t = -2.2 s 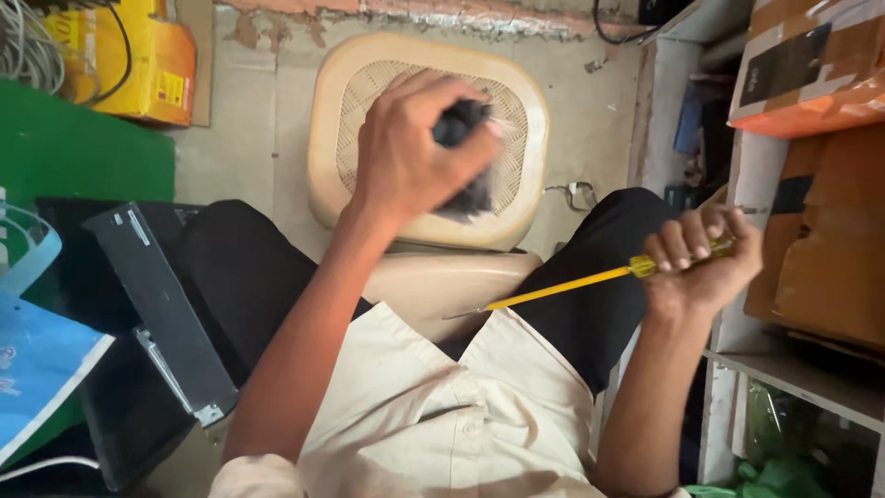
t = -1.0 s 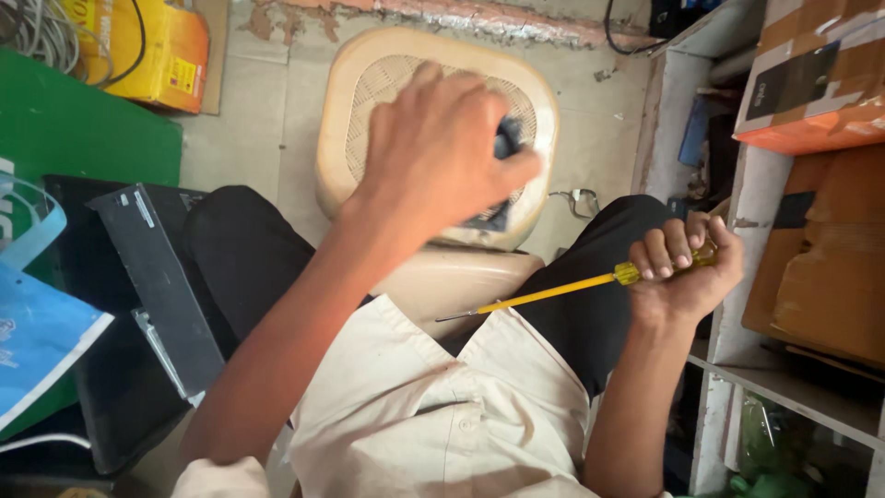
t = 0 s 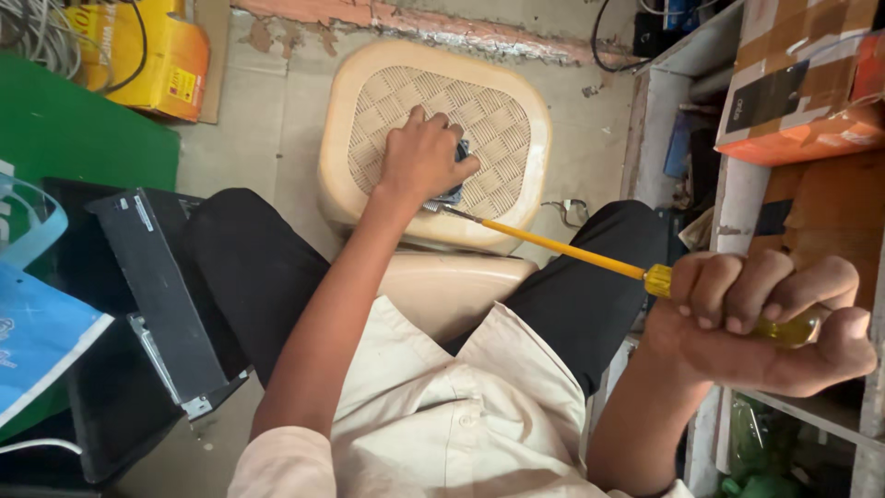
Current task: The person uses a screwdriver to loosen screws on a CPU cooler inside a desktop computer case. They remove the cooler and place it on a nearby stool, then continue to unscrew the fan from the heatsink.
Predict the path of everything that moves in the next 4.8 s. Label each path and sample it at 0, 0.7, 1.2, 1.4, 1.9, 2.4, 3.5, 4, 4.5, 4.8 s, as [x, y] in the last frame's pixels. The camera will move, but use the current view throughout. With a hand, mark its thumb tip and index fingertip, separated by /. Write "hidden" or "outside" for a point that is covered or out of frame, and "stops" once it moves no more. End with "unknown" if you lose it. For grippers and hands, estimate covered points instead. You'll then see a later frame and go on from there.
translucent yellow screwdriver handle: [733, 303] [755, 317] [729, 284] [683, 213] [749, 363] [721, 407] outside [635, 300] [620, 306] [627, 305]
yellow-sleeved screwdriver shaft: [550, 243] [556, 247] [537, 234] [520, 215] [589, 310] [534, 371] [508, 463] [265, 313] [279, 306] [286, 306]
left hand: [471, 161]/[451, 139] [476, 160]/[456, 139] [474, 158]/[454, 139] [473, 160]/[454, 138] [485, 168]/[479, 125] [612, 390]/[600, 374] [505, 450]/[496, 454] outside/[150, 343] [34, 324]/[184, 344] [42, 327]/[192, 344]
right hand: [859, 311]/[775, 314] outside/[808, 324] [863, 254]/[767, 274] [814, 183]/[728, 236] [876, 372]/[793, 387] [865, 397]/[782, 420] outside [724, 283]/[699, 298] [702, 281]/[683, 296] [712, 285]/[689, 298]

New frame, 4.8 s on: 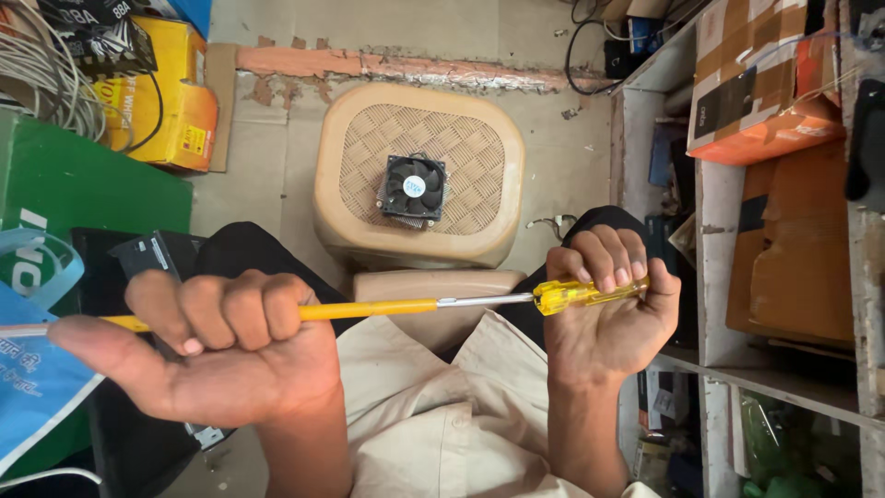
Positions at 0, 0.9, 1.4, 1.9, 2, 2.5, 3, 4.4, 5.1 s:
translucent yellow screwdriver handle: [590, 292] [596, 287] [566, 295] [488, 294] [499, 299] [500, 342] [526, 279] [659, 204] [548, 173]
yellow-sleeved screwdriver shaft: [277, 314] [289, 307] [288, 304] [410, 371] [336, 313] [362, 286] [355, 254] [516, 197] [460, 186]
left hand: [62, 339]/[190, 348] [89, 326]/[211, 341] [97, 333]/[223, 331] [301, 434]/[379, 394] [197, 360]/[335, 355] [229, 259]/[334, 309] [284, 221]/[326, 258] [439, 220]/[426, 158] [435, 217]/[421, 153]
right hand: [662, 264]/[645, 279] [669, 261]/[649, 279] [626, 276]/[600, 288] [512, 265]/[483, 278] [518, 286]/[493, 281] [503, 343]/[493, 346] [563, 274]/[540, 265] [752, 174]/[691, 201] [556, 128]/[561, 179]

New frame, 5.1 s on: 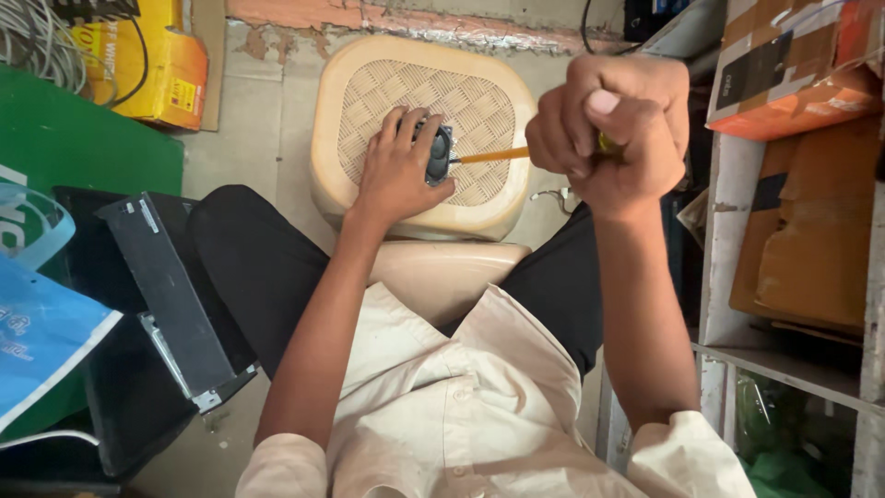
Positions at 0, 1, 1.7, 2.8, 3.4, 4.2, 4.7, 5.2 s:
translucent yellow screwdriver handle: [588, 144] [573, 98] [721, 168] hidden [763, 162] [492, 90] [588, 143] [703, 199]
yellow-sleeved screwdriver shaft: [492, 155] [522, 159] [549, 168] hidden [574, 167] [458, 155] [498, 162] [547, 188]
right hand: [603, 95]/[599, 151] [611, 43]/[572, 75] [834, 142]/[751, 172] [464, 46]/[460, 58] [866, 149]/[783, 172] [467, 68]/[471, 108] [631, 90]/[594, 125] [802, 177]/[737, 207]

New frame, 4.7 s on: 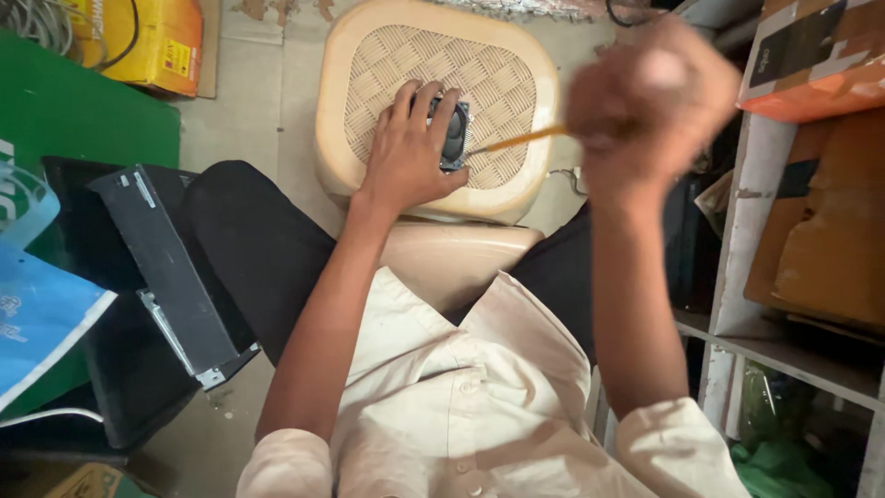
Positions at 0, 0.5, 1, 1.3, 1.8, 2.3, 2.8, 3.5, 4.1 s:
black CPU cooler fan with heatsink: [440, 133] [437, 133] [434, 134] [433, 132] [431, 128] [429, 123] [428, 120] [418, 126] [419, 126]
translucent yellow screwdriver handle: [619, 122] [737, 185] [629, 147] [424, 72] [470, 243] [473, 212] [472, 210] [575, 231] [685, 260]
yellow-sleeved screwdriver shaft: [519, 140] [567, 168] [522, 152] [515, 144] [506, 133] [481, 109] [481, 106] [547, 137] [548, 194]
left hand: [462, 171]/[454, 92] [461, 171]/[450, 91] [458, 171]/[447, 92] [478, 150]/[457, 83] [453, 163]/[445, 89] [453, 162]/[445, 86] [451, 161]/[444, 86] [438, 167]/[453, 105] [438, 167]/[452, 106]
right hand: [675, 62]/[627, 101] [853, 165]/[774, 195] [683, 98]/[644, 140] [378, 67]/[420, 89] [447, 275]/[468, 260] [458, 244]/[457, 228] [455, 241]/[450, 224] [558, 245]/[566, 244] [790, 281]/[721, 285]

